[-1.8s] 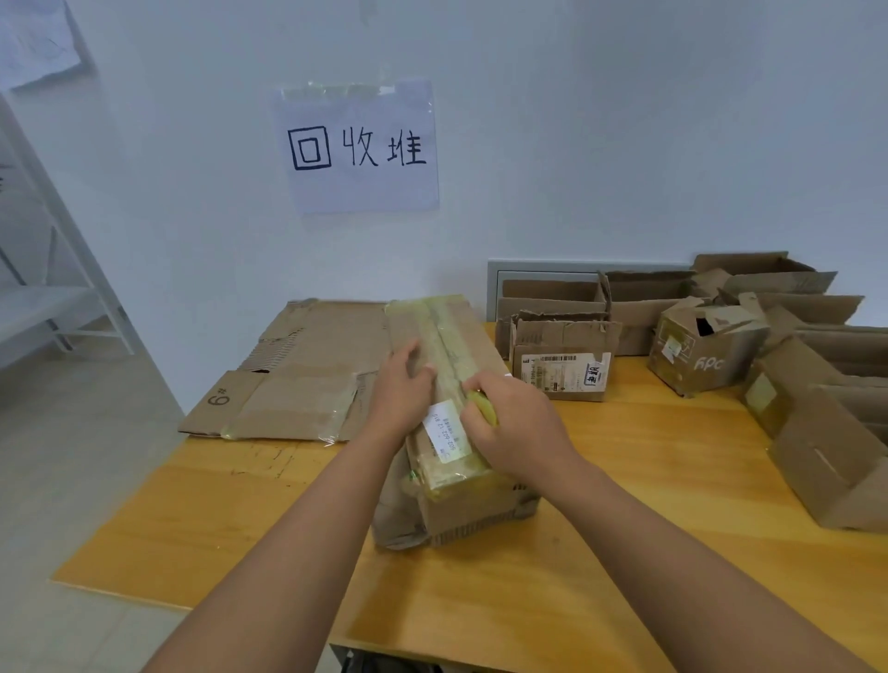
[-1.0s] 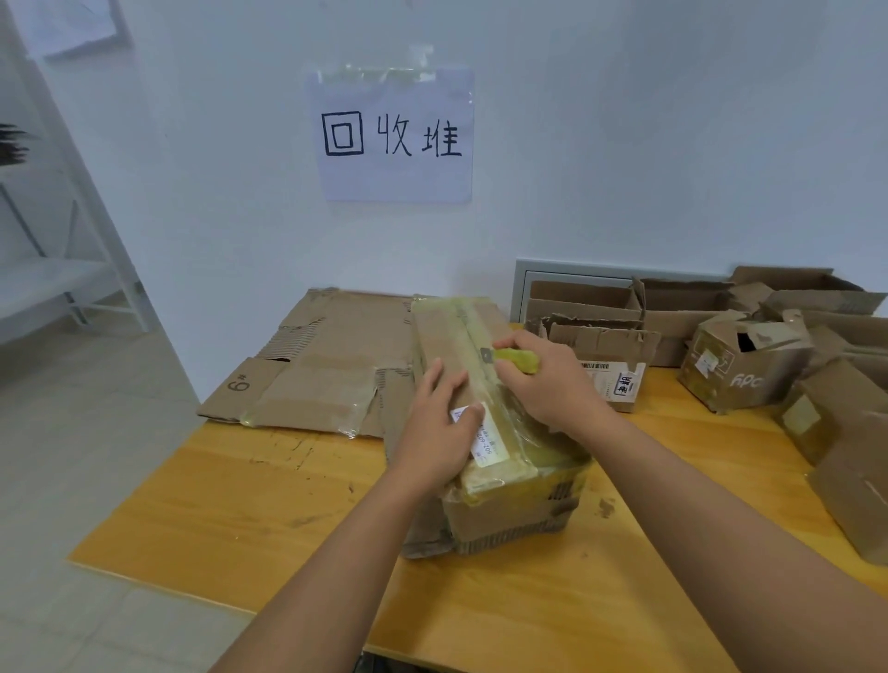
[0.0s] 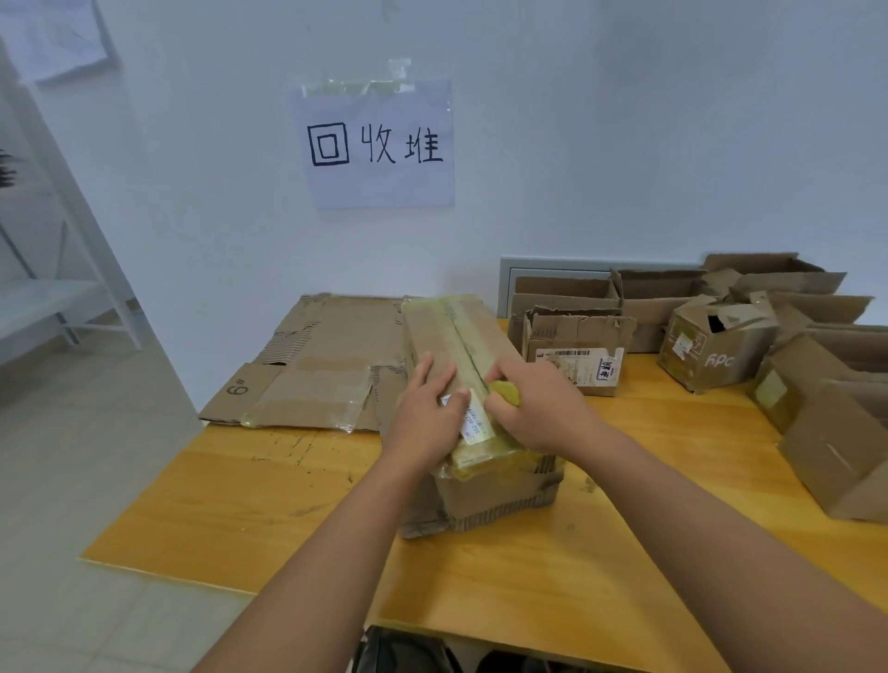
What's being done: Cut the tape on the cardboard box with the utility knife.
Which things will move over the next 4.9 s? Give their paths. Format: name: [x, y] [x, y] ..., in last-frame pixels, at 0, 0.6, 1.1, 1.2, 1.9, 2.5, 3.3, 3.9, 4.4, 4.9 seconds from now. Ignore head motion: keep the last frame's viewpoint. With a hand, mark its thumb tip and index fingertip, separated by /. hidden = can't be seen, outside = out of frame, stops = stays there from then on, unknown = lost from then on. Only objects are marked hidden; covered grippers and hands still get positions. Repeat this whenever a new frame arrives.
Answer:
long taped cardboard box with green print: [472, 409] [471, 413] [479, 416] [480, 421] [540, 449] [560, 460] [560, 447] [578, 450] [588, 449] [587, 445]
yellow-green utility knife: [505, 393] [539, 456] [610, 401] [597, 426] [656, 414] [723, 434] [745, 428] [757, 439] [789, 453] [773, 452]
left hand: [464, 383]/[451, 355] [464, 386]/[465, 364] [465, 381]/[473, 363] [471, 383]/[475, 363] [599, 426]/[558, 412] [634, 430]/[616, 417] [670, 413]/[642, 414] [727, 417]/[703, 438] [699, 408]/[686, 432] [733, 507]/[696, 417]
right hand: [485, 389]/[484, 379] [518, 448]/[513, 436] [574, 386]/[551, 362] [563, 403]/[545, 374] [600, 464]/[627, 380] [681, 461]/[692, 405] [687, 453]/[714, 407] [703, 456]/[730, 414] [775, 456]/[769, 441] [768, 454]/[756, 443]

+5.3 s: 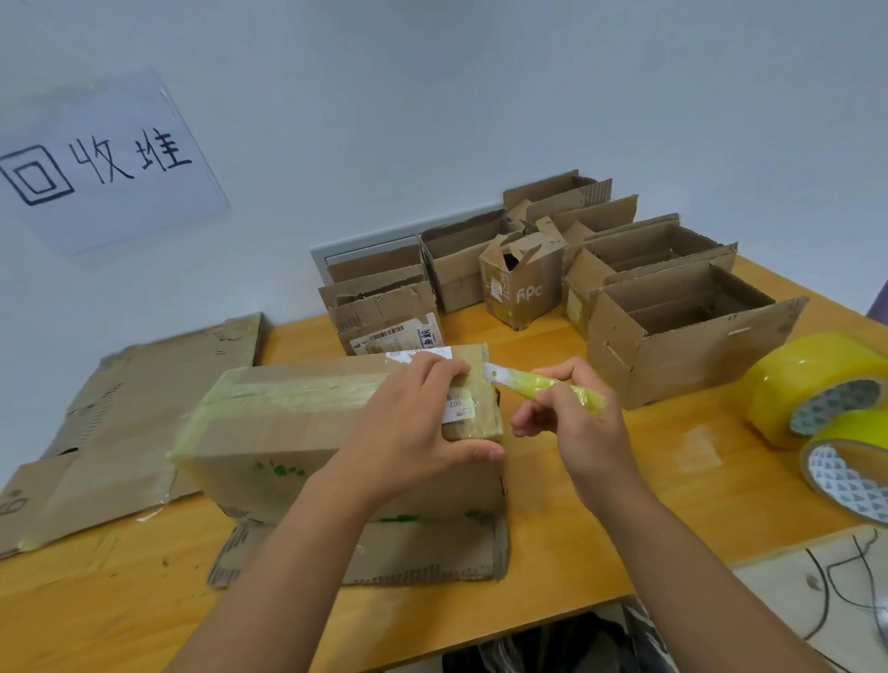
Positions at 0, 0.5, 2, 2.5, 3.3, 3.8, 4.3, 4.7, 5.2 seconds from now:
long taped cardboard box with green print: [350, 451] [347, 448] [352, 461] [354, 450] [356, 452] [365, 452] [373, 452] [388, 464] [443, 436]
yellow-green utility knife: [545, 387] [547, 376] [508, 359] [519, 363] [522, 360] [521, 338] [448, 384] [446, 375] [514, 411]
left hand: [509, 452]/[474, 356] [497, 427]/[472, 347] [479, 414]/[479, 366] [483, 392]/[484, 344] [455, 380]/[442, 392] [337, 369]/[310, 359] [288, 398]/[276, 387] [309, 534]/[341, 446] [499, 490]/[469, 416]
right hand: [542, 396]/[531, 389] [541, 380]/[520, 361] [481, 367]/[481, 339] [486, 388]/[512, 329] [488, 366]/[513, 339] [487, 354]/[512, 317] [433, 400]/[438, 343] [408, 396]/[450, 341] [473, 425]/[488, 371]

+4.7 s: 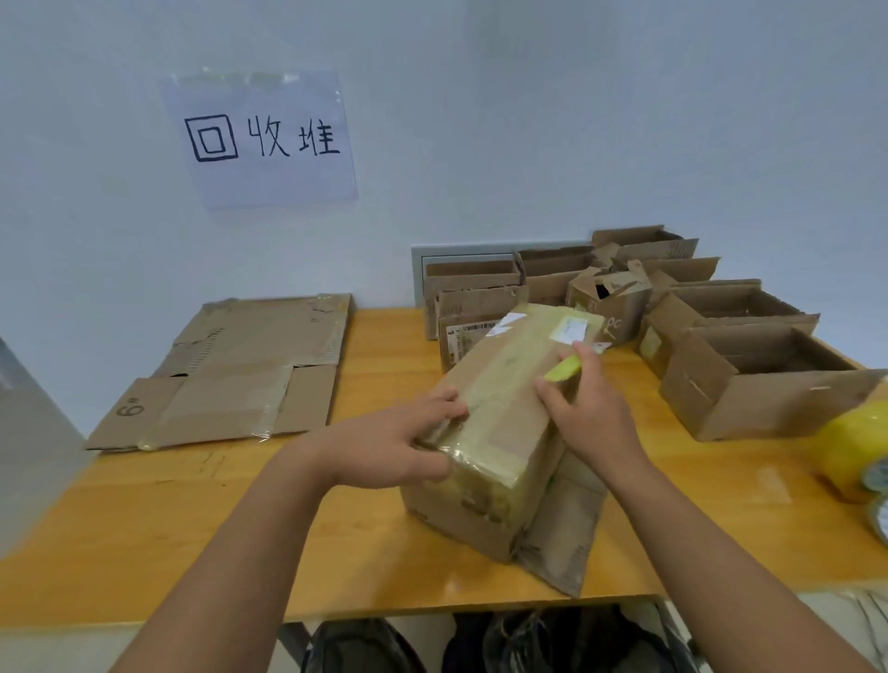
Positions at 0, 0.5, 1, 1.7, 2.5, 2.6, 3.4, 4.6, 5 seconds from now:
long taped cardboard box with green print: [511, 430] [567, 414] [511, 438] [518, 433] [516, 434] [515, 435] [505, 431] [529, 425] [526, 421]
yellow-green utility knife: [566, 368] [636, 404] [643, 371] [689, 410] [721, 397] [714, 399] [717, 414] [672, 391] [662, 364]
left hand: [452, 468]/[474, 406] [623, 464]/[590, 403] [606, 413]/[618, 373] [623, 420]/[645, 383] [633, 392]/[631, 382] [634, 393]/[631, 376] [638, 413]/[641, 370] [653, 392]/[648, 373] [631, 376]/[614, 364]
right hand: [533, 378]/[569, 341] [598, 409]/[614, 368] [610, 426]/[606, 359] [683, 392]/[676, 400] [722, 360]/[711, 400] [712, 364]/[705, 404] [713, 393]/[709, 410] [664, 382]/[665, 366] [656, 359]/[654, 345]

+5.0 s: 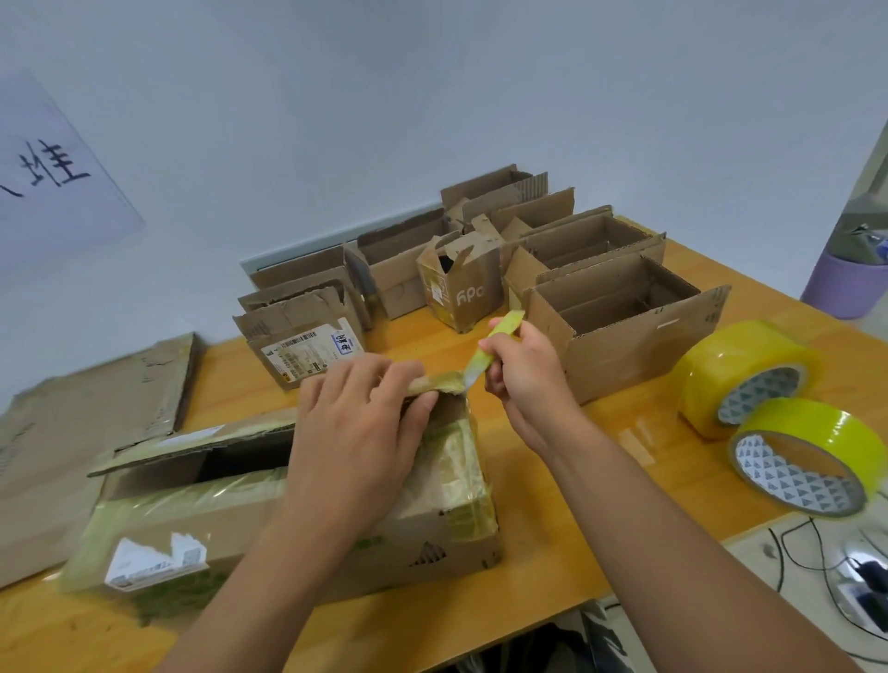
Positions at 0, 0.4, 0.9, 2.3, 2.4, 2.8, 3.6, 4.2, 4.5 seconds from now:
long taped cardboard box with green print: [294, 497] [292, 482] [291, 457] [289, 462] [288, 462] [286, 464] [260, 460] [302, 430] [286, 434]
yellow-green utility knife: [494, 346] [532, 327] [514, 375] [504, 435] [506, 437] [491, 390] [445, 438] [407, 374] [324, 452]
left hand: [425, 391]/[413, 376] [443, 401]/[415, 342] [451, 475]/[429, 398] [459, 503]/[414, 410] [457, 499]/[413, 405] [451, 511]/[426, 401] [340, 443]/[332, 383] [214, 462]/[249, 423] [183, 438]/[187, 383]
right hand: [484, 343]/[484, 325] [520, 327]/[514, 318] [498, 378]/[482, 369] [491, 437]/[479, 413] [488, 443]/[474, 424] [497, 385]/[486, 347] [377, 478]/[421, 406] [379, 401]/[394, 352] [268, 514]/[304, 430]

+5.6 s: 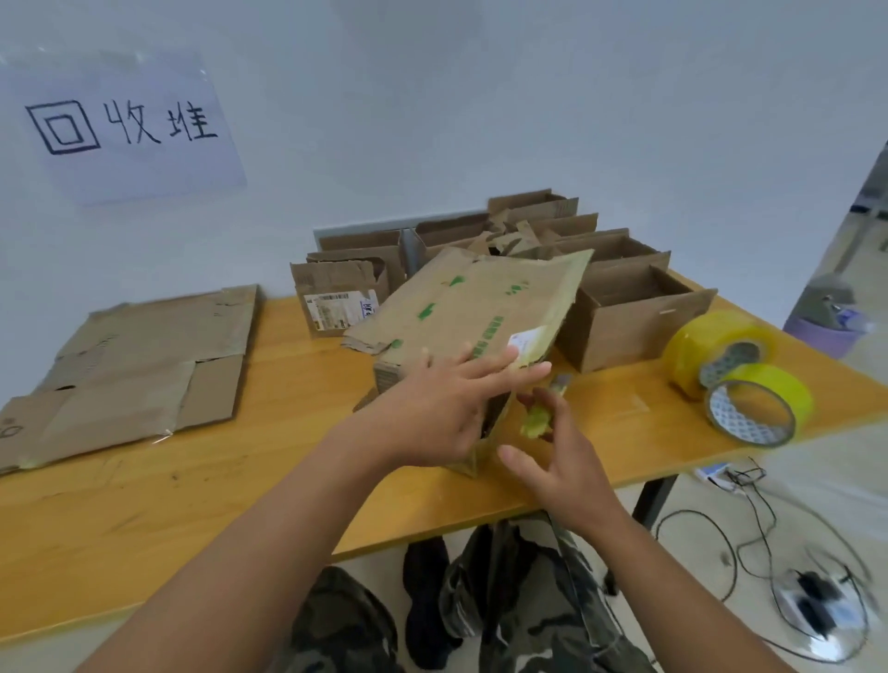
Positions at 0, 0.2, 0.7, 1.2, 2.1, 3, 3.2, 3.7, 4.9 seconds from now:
long taped cardboard box with green print: [465, 347] [459, 353] [455, 350] [451, 352] [450, 356] [449, 355] [449, 354] [449, 353] [437, 345]
yellow-green utility knife: [541, 412] [542, 450] [532, 495] [518, 488] [510, 477] [505, 496] [506, 492] [514, 467] [576, 425]
left hand: [479, 407]/[552, 363] [461, 392]/[548, 356] [494, 389]/[505, 349] [489, 403]/[490, 335] [485, 403]/[489, 340] [485, 402]/[487, 340] [485, 402]/[488, 340] [483, 400]/[487, 338] [495, 358]/[468, 353]
right hand: [499, 446]/[527, 386] [492, 469]/[513, 416] [506, 475]/[510, 428] [501, 471]/[512, 423] [501, 460]/[511, 417] [501, 481]/[510, 482] [503, 491]/[515, 493] [507, 459]/[516, 457] [558, 405]/[550, 414]

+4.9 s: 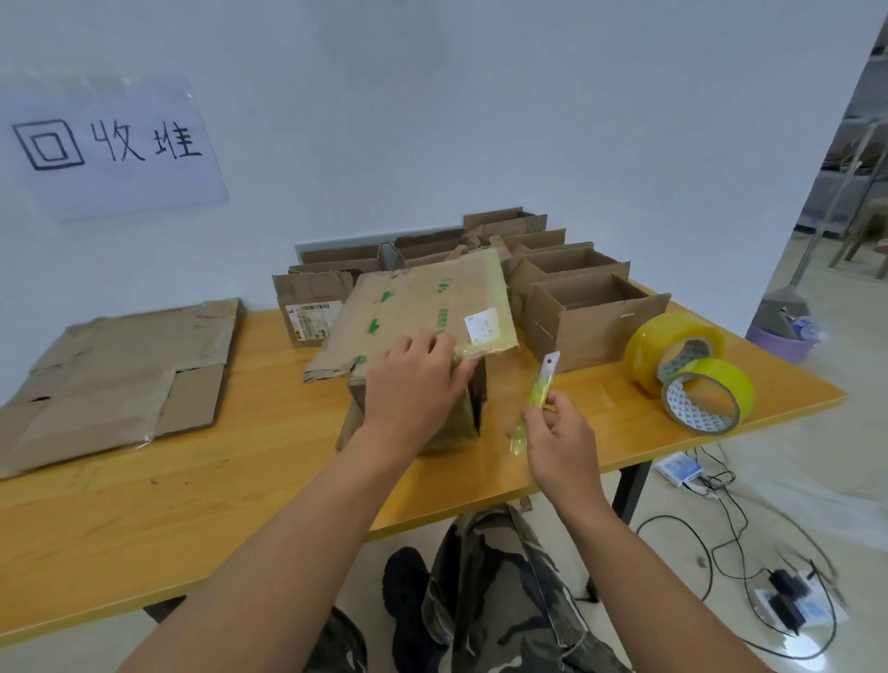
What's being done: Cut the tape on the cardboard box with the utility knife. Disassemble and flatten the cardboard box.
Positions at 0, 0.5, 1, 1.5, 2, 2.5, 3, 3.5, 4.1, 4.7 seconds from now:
long taped cardboard box with green print: [413, 344] [355, 332] [301, 343] [300, 339] [304, 343] [296, 332] [337, 338] [309, 333] [315, 332] [247, 391]
yellow-green utility knife: [534, 402] [411, 262] [302, 280] [403, 364] [412, 439] stops
left hand: [468, 355]/[443, 353] [228, 296]/[245, 344] [263, 340]/[223, 321] [267, 336]/[227, 286] [266, 342]/[227, 292] [265, 358]/[292, 343] [228, 337]/[241, 345] [234, 378]/[138, 316] [169, 365]/[131, 326] [112, 360]/[144, 385]
right hand: [527, 398]/[519, 407] [418, 296]/[412, 305] [332, 315]/[342, 278] [419, 371]/[421, 391] [419, 408]/[420, 383] [327, 292]/[337, 316] [361, 392]/[332, 375] [322, 379]/[291, 361] [409, 320]/[448, 288] [376, 364]/[385, 385]

